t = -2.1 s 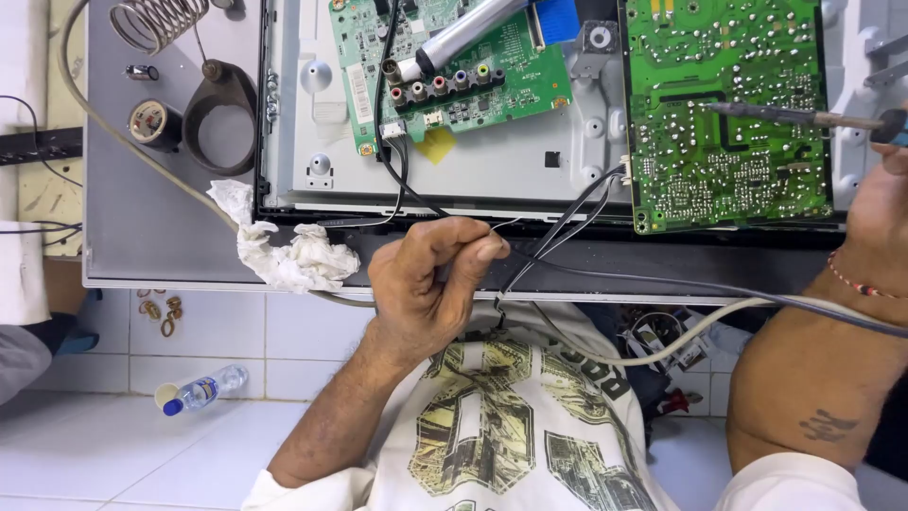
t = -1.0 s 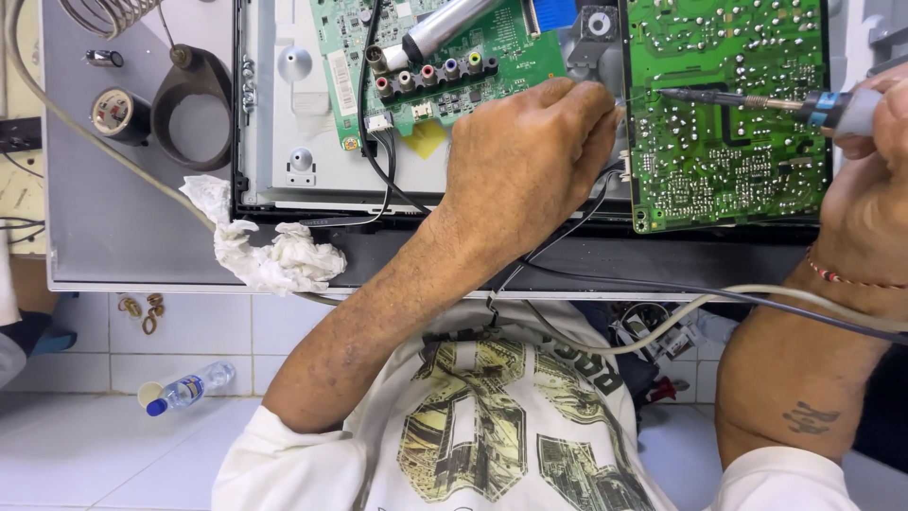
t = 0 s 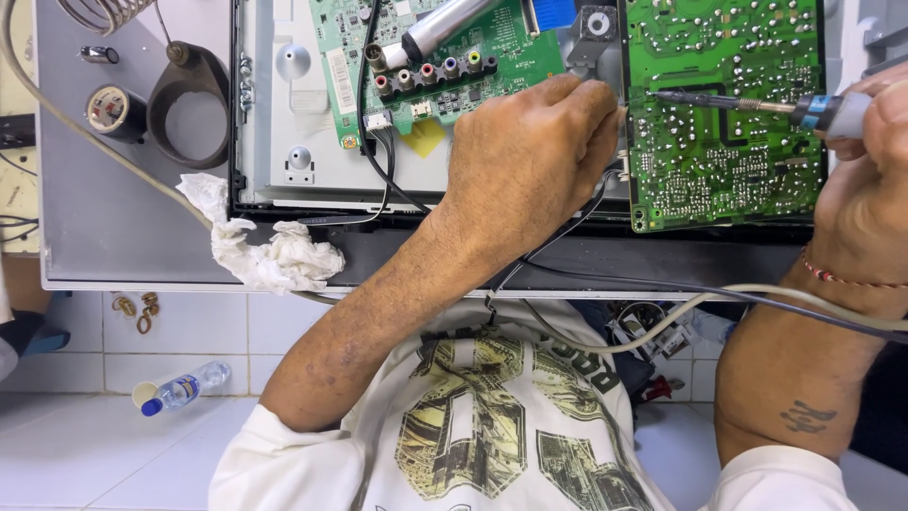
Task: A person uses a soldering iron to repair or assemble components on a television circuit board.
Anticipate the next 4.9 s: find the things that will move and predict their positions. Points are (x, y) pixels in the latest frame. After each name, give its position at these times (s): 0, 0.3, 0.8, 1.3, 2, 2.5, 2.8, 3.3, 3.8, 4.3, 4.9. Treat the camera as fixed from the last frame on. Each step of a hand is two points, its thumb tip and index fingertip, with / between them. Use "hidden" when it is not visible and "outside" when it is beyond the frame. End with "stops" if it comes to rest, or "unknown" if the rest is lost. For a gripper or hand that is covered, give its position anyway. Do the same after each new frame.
soldering iron with grey and blue handle: (777, 108) (777, 109) (785, 108) (806, 111) (791, 108) (801, 120) (787, 127) (781, 127) (783, 127) (840, 123) (803, 129)
short piece of solder wire: (631, 104) (612, 121) (541, 242) (474, 259) (479, 255) (479, 252) stops
left hand: (614, 108)/(592, 123) (593, 129)/(577, 142) (528, 253)/(515, 245) (462, 268)/(451, 264) (467, 263)/(456, 263) (466, 262)/(457, 261) stops
right hand: (875, 107)/(868, 119) (872, 112)/(868, 117) (879, 106)/(867, 115) outside/(883, 124) (890, 105)/(877, 108) (902, 122)/(883, 120) (884, 135)/(875, 136) (871, 130)/(860, 132) (877, 130)/(863, 139) outside/(897, 152) (899, 135)/(874, 148)

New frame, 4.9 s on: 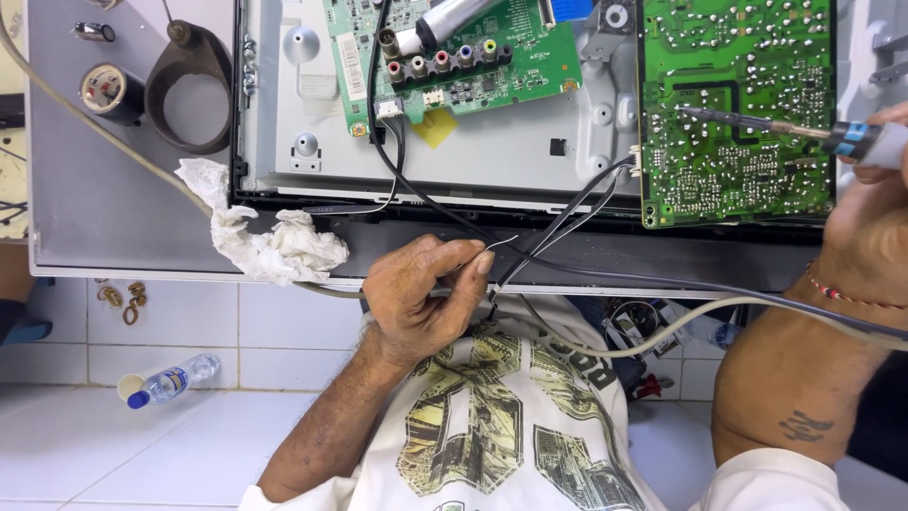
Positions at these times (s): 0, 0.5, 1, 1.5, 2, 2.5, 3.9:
soldering iron with grey and blue handle: (809, 132) (783, 130) (798, 105) (794, 101) (795, 101) (794, 100) (866, 155)
right hand: (903, 140)/(878, 152) (884, 133)/(876, 129) outside/(867, 96) (905, 83)/(864, 83) (901, 81)/(873, 74) (890, 74)/(864, 87) (906, 182)/outside

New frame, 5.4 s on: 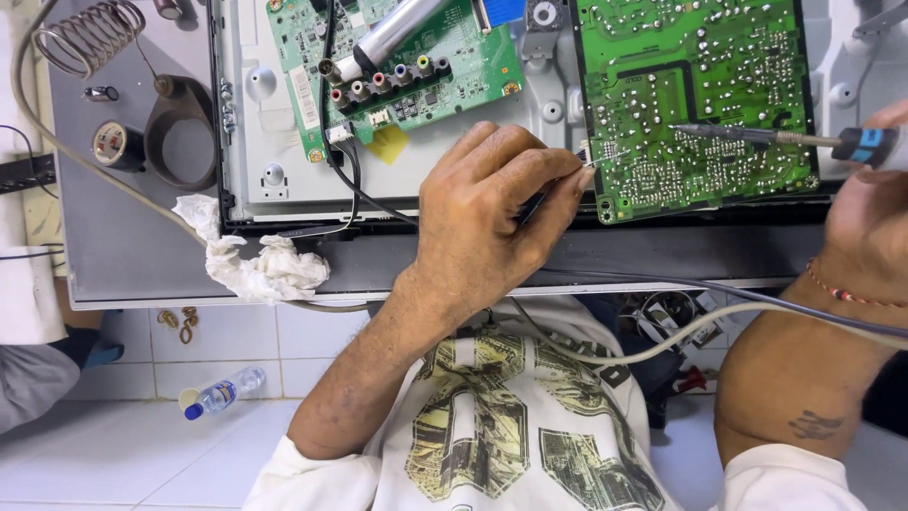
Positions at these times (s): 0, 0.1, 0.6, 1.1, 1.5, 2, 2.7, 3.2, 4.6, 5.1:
soldering iron with grey and blue handle: (812, 141) (798, 135) (790, 136) (791, 137) (792, 136) (793, 137) (788, 137) (788, 137) (808, 132) (789, 133)
right hand: outside/(905, 133) outside/(866, 151) (904, 125)/(872, 130) (900, 122)/(870, 129) (899, 126)/(872, 118) (902, 125)/(880, 120) (898, 124)/(874, 122) (901, 121)/(869, 119) outside/(900, 118) (906, 119)/(877, 126)

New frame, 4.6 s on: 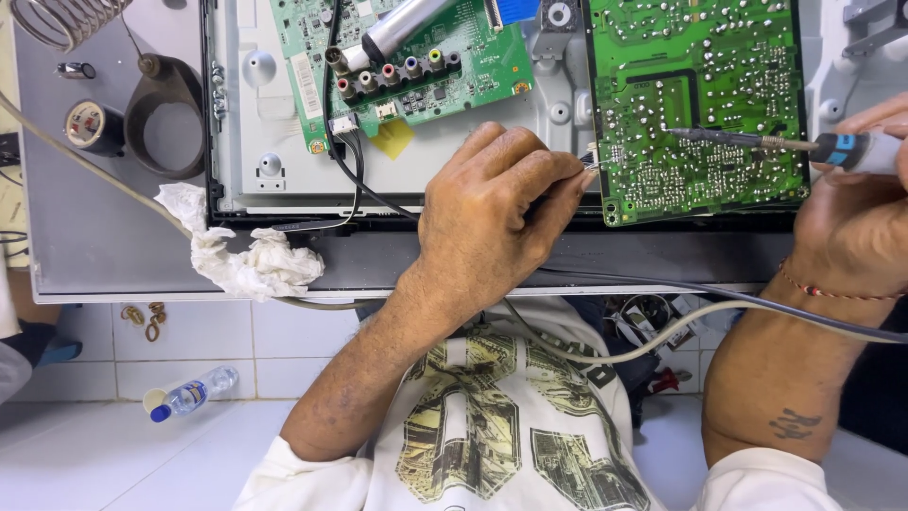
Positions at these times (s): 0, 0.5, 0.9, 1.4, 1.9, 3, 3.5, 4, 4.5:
short piece of solder wire: (600, 166) (602, 166) (601, 166) (601, 166) (598, 167) (627, 137) (638, 134) stops
left hand: (589, 177)/(574, 175) (588, 173)/(572, 178) (590, 175)/(570, 176) (590, 176)/(571, 175) (585, 174)/(569, 179) (611, 134)/(591, 150) (617, 126)/(598, 150) stops
right hand: (901, 138)/(881, 135) (890, 136)/(861, 142) (883, 138)/(862, 151) (894, 136)/(872, 136) (892, 131)/(865, 130) (901, 115)/(876, 117) (898, 117)/(867, 120) (894, 113)/(871, 123) (898, 116)/(865, 128)

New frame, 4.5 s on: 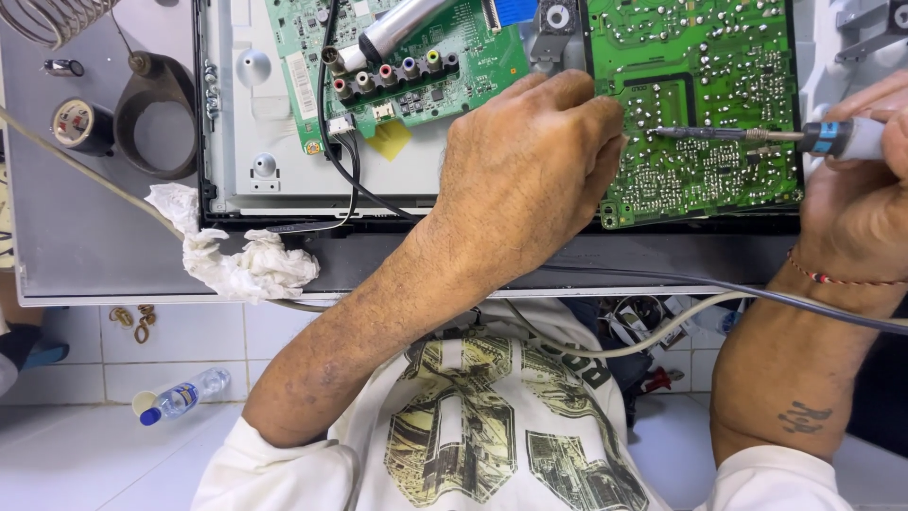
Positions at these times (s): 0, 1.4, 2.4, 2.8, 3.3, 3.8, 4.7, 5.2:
soldering iron with grey and blue handle: (780, 136) (779, 149) (780, 149) (781, 150) (782, 149) (796, 145) (795, 126) (782, 127)
short piece of solder wire: (634, 136) (630, 143) (634, 141) (635, 139) (626, 138) (600, 151) (584, 160) (568, 157)
left hand: (616, 130)/(590, 150) (610, 141)/(582, 160) (617, 138)/(595, 155) (613, 136)/(593, 155) (608, 130)/(580, 155) (583, 157)/(570, 163) (572, 174)/(561, 175) (558, 170)/(545, 174)
right hand: (890, 120)/(858, 132) (880, 160)/(880, 159) (887, 152)/(880, 157) (892, 146)/(881, 153) (888, 155)/(886, 163) outside/(887, 135) (898, 121)/(880, 114) (894, 118)/(859, 119)

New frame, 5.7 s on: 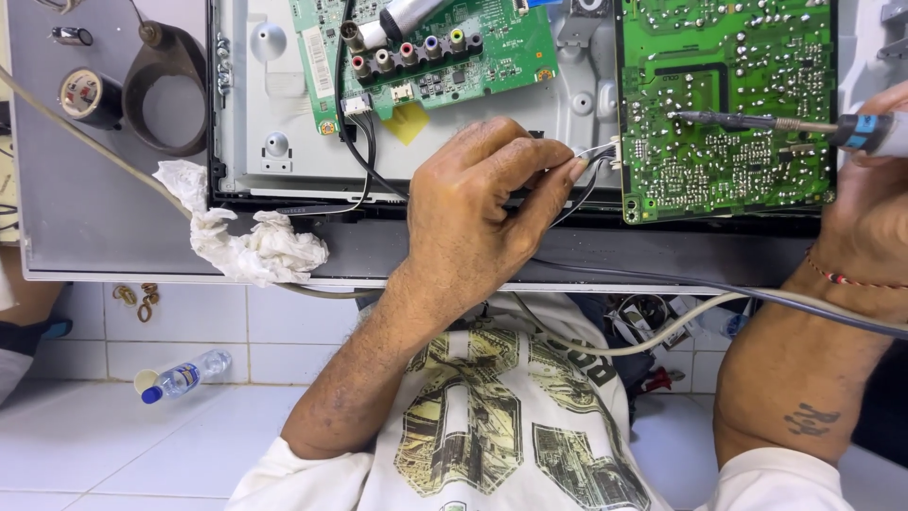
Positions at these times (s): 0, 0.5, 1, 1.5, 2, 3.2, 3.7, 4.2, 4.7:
right hand: outside/(896, 113) outside/(882, 137) outside/(887, 128) outside/(895, 119) outside/(896, 121) outside/(904, 134) outside/(901, 125) outside/(907, 136) outside/(903, 127)

